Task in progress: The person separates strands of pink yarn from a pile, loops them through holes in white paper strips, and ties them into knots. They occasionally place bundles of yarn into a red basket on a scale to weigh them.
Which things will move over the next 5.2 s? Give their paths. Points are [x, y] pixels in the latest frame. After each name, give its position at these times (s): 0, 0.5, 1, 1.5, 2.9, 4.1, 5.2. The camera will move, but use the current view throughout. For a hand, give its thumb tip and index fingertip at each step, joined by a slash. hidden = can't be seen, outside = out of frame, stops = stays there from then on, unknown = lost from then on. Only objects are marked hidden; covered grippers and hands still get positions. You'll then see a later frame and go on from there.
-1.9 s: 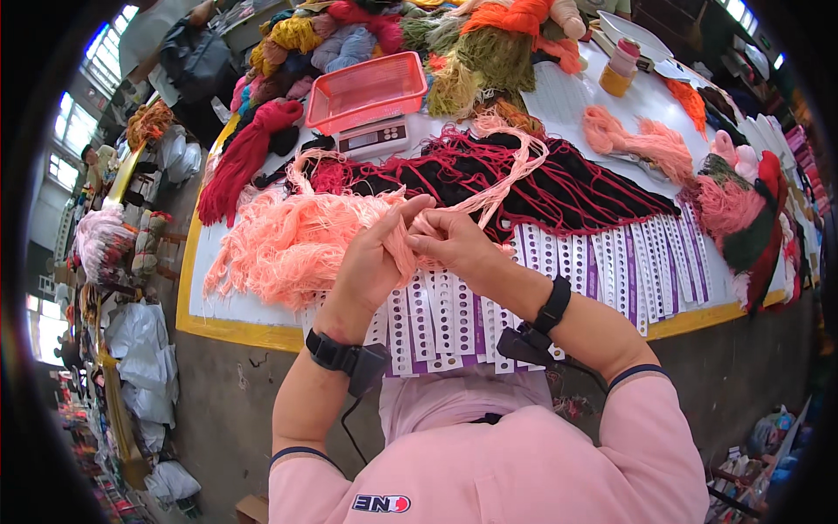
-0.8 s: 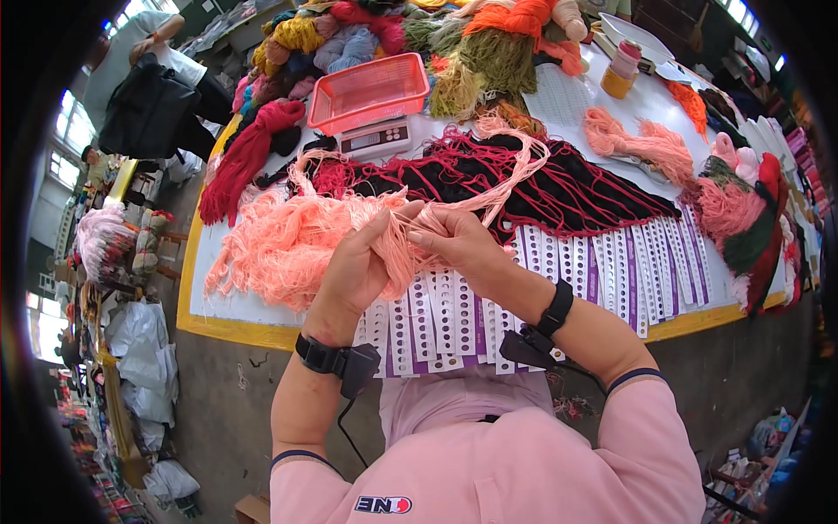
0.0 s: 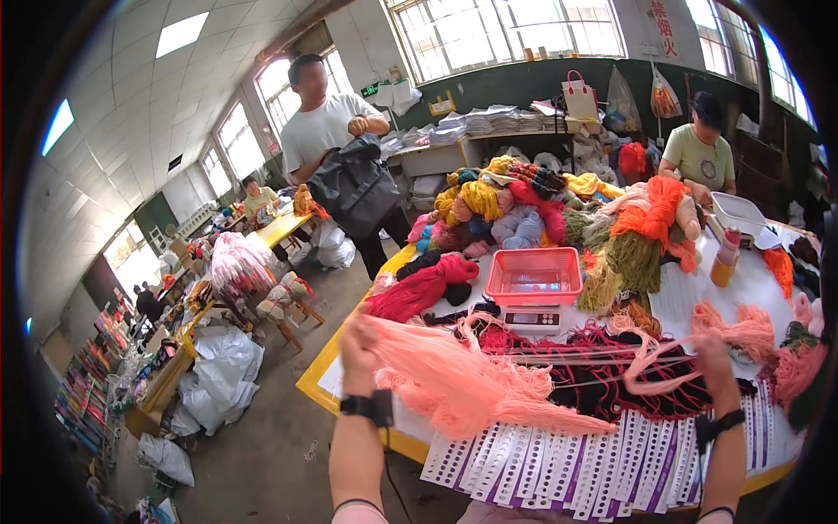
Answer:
large pink yarn skein: [439, 373] [442, 364] [451, 371] [524, 387] [519, 390] [526, 391] [521, 398]
thin bunch of pink yarn strands: [648, 369] [628, 331] [626, 356] [723, 408] [717, 407] [706, 411] [706, 411]
left hand: [359, 317]/[367, 308] [528, 356]/[547, 333] [500, 351]/[508, 345] [612, 383]/[616, 392] [621, 423]/[620, 423] [614, 411]/[613, 420] [619, 445]/[630, 431]
right hand: [700, 348]/[698, 352] [574, 354]/[577, 349] [746, 314]/[746, 332] [657, 410]/[659, 415] [632, 421]/[636, 423] stops

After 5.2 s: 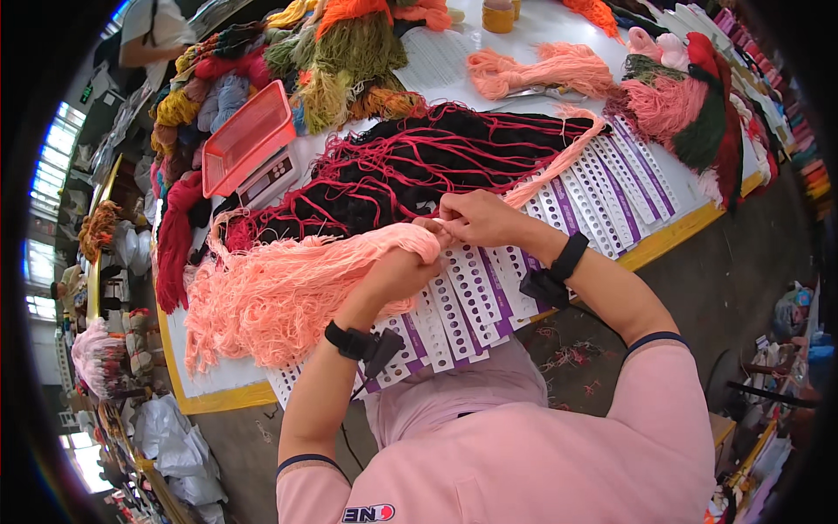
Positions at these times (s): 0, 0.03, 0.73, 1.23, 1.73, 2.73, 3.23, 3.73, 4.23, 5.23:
large pink yarn skein: [288, 286] [287, 288] [248, 286] [277, 274] [265, 289] [249, 297] stops
thin bunch of pink yarn strands: [547, 173] [545, 173] [370, 254] [346, 214] [337, 230] hidden hidden hidden hidden hidden
left hand: [447, 262]/[452, 236] [446, 257]/[451, 234] [320, 247]/[325, 231] [422, 233]/[422, 240] [429, 252]/[410, 257] [322, 224]/[354, 210] [337, 259]/[343, 226] [347, 258]/[360, 244] [349, 242]/[356, 225] [351, 244]/[356, 234]
right hand: [447, 227]/[450, 219] [447, 225]/[451, 218] [441, 237]/[441, 226] [435, 227]/[442, 219] [437, 235]/[440, 226] [347, 251]/[347, 250] [352, 246]/[357, 248] [361, 224]/[363, 227] [372, 234]/[376, 239] [372, 232]/[377, 240]

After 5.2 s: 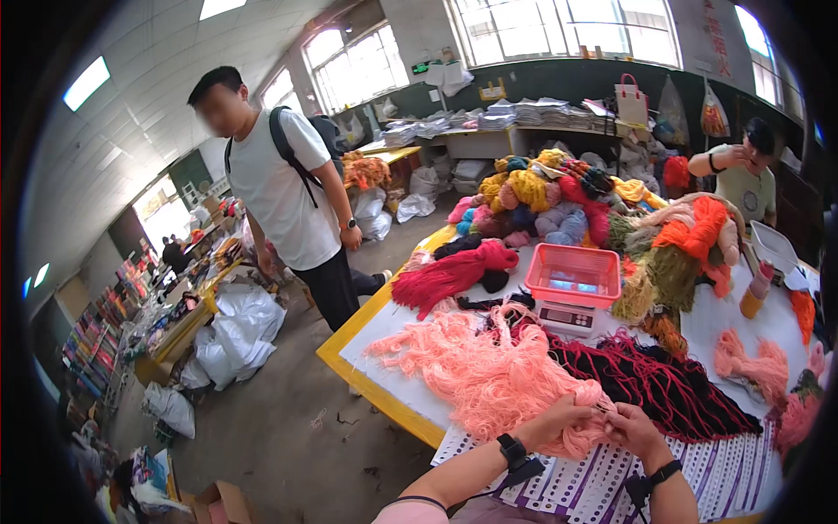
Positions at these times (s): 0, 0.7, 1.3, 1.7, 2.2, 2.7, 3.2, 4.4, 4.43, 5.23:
large pink yarn skein: [498, 377] [478, 365] [493, 363] [490, 366] [491, 365] [479, 366] [497, 355] [513, 319] [523, 318] [493, 376]
thin bunch of pink yarn strands: hidden [719, 387] [695, 387] [688, 388] [690, 387] [719, 385] [720, 362] [662, 337] [665, 331] [582, 200]
left hand: [598, 410]/[603, 406] [365, 275]/[368, 274] [523, 341]/[526, 347] [523, 342]/[527, 347] [524, 341]/[527, 348] [396, 263]/[394, 254] [458, 267]/[448, 226] [534, 312]/[546, 278] [537, 312]/[550, 279] [541, 357]/[547, 349]
right hand: [612, 414]/[611, 420] [806, 383]/[803, 390] [724, 355]/[716, 369] [716, 363]/[707, 377] [717, 363]/[708, 377] [794, 340]/[787, 343] [768, 291]/[758, 302] [715, 279]/[697, 288] [722, 264]/[704, 274] [600, 85]/[593, 89]

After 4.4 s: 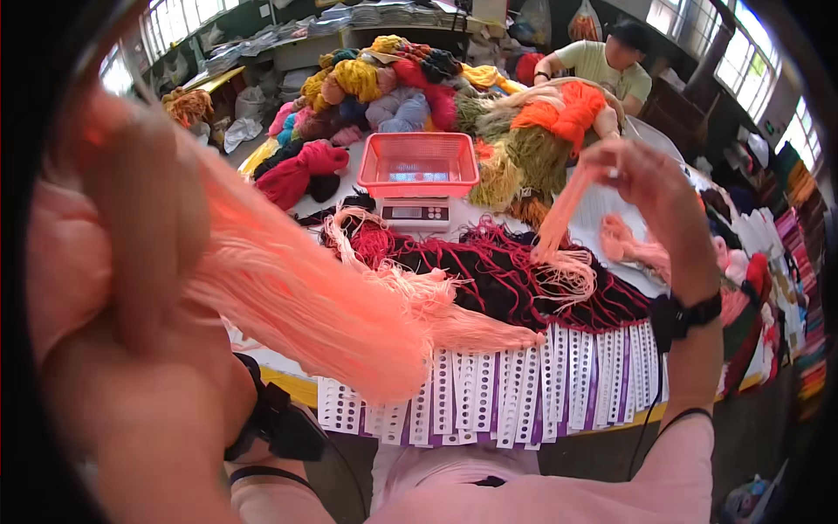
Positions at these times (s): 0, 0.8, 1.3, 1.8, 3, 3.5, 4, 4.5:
large pink yarn skein: [288, 275] [350, 307] [349, 305] [347, 306] [404, 329] [434, 323] [443, 321] [447, 324]
thin bunch of pink yarn strands: [557, 225] [423, 76] [415, 178] [417, 176] [637, 232] [634, 312] stops
left hand: [323, 248]/[336, 161] [399, 270]/[404, 260] [402, 272]/[407, 262] [400, 270]/[406, 261] [422, 186]/[422, 190] [541, 291]/[555, 292] [540, 297]/[550, 297] [544, 299]/[555, 298]
right hand: [631, 147]/[603, 157] outside [468, 199]/[468, 185] [475, 211]/[468, 187] [719, 228]/[709, 244] [549, 315]/[556, 325] [556, 321]/[564, 333] [563, 321]/[567, 327]

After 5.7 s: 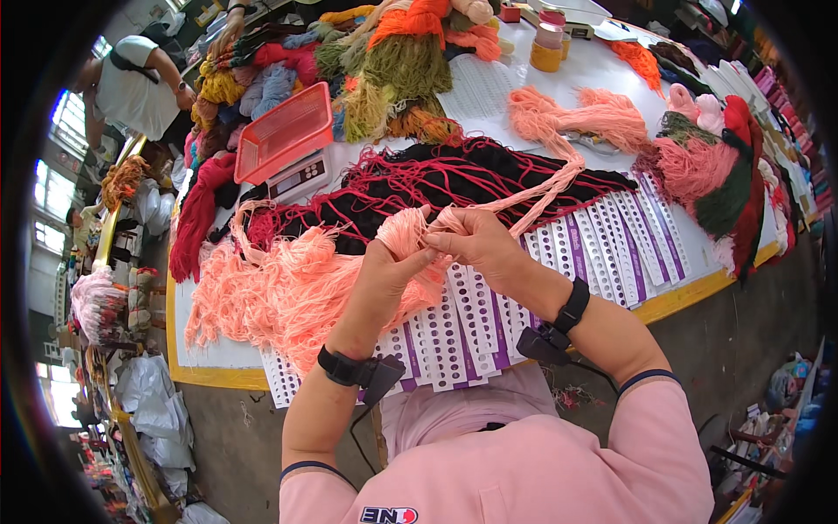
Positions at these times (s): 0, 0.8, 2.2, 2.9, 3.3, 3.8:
large pink yarn skein: [301, 284] [265, 293] [321, 260] [308, 269] stops
thin bunch of pink yarn strands: [540, 194] [582, 182] [459, 182] [620, 217] [605, 217] [602, 217]
left hand: [434, 249]/[428, 211] [110, 263]/[107, 248] [405, 183]/[431, 162] [433, 223]/[439, 226] [461, 245]/[454, 250] [472, 258]/[466, 258]
right hand: [429, 238]/[454, 242] [599, 172]/[589, 173] [489, 134]/[485, 146] [526, 210]/[530, 210] [492, 232]/[491, 238] [485, 249]/[491, 252]

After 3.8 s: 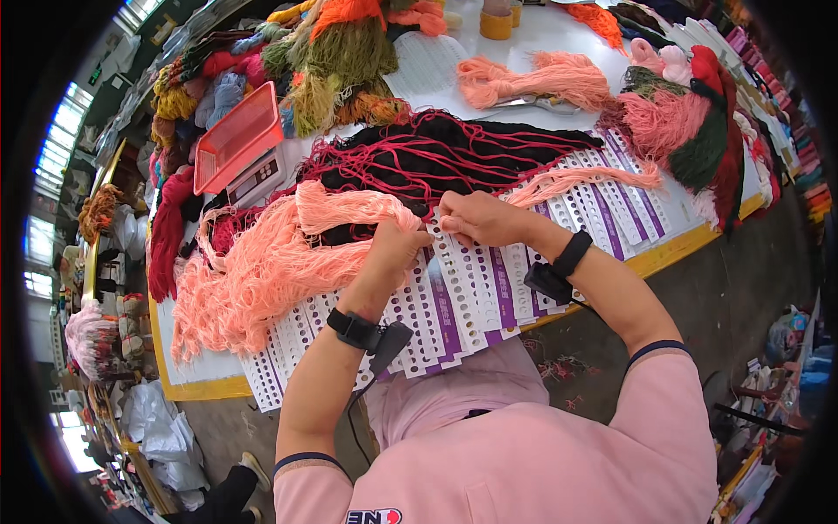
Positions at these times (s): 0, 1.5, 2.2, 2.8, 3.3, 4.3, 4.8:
large pink yarn skein: [272, 265] [275, 262] [289, 258] [275, 259] [265, 263] [255, 259] [262, 272]
thin bunch of pink yarn strands: [566, 178] [554, 199] [553, 198] [448, 229] [376, 236] [329, 238] hidden
left hand: [432, 236]/[425, 236] [414, 229]/[418, 240] [451, 270]/[455, 246] [355, 228]/[365, 209] [379, 233]/[387, 223] [219, 210]/[225, 213] [357, 219]/[391, 210]
right hand: [444, 225]/[452, 227] [443, 238]/[447, 224] [452, 211]/[450, 205] [454, 230]/[463, 223] [437, 236]/[441, 226] [441, 242]/[441, 223] [381, 249]/[383, 248]

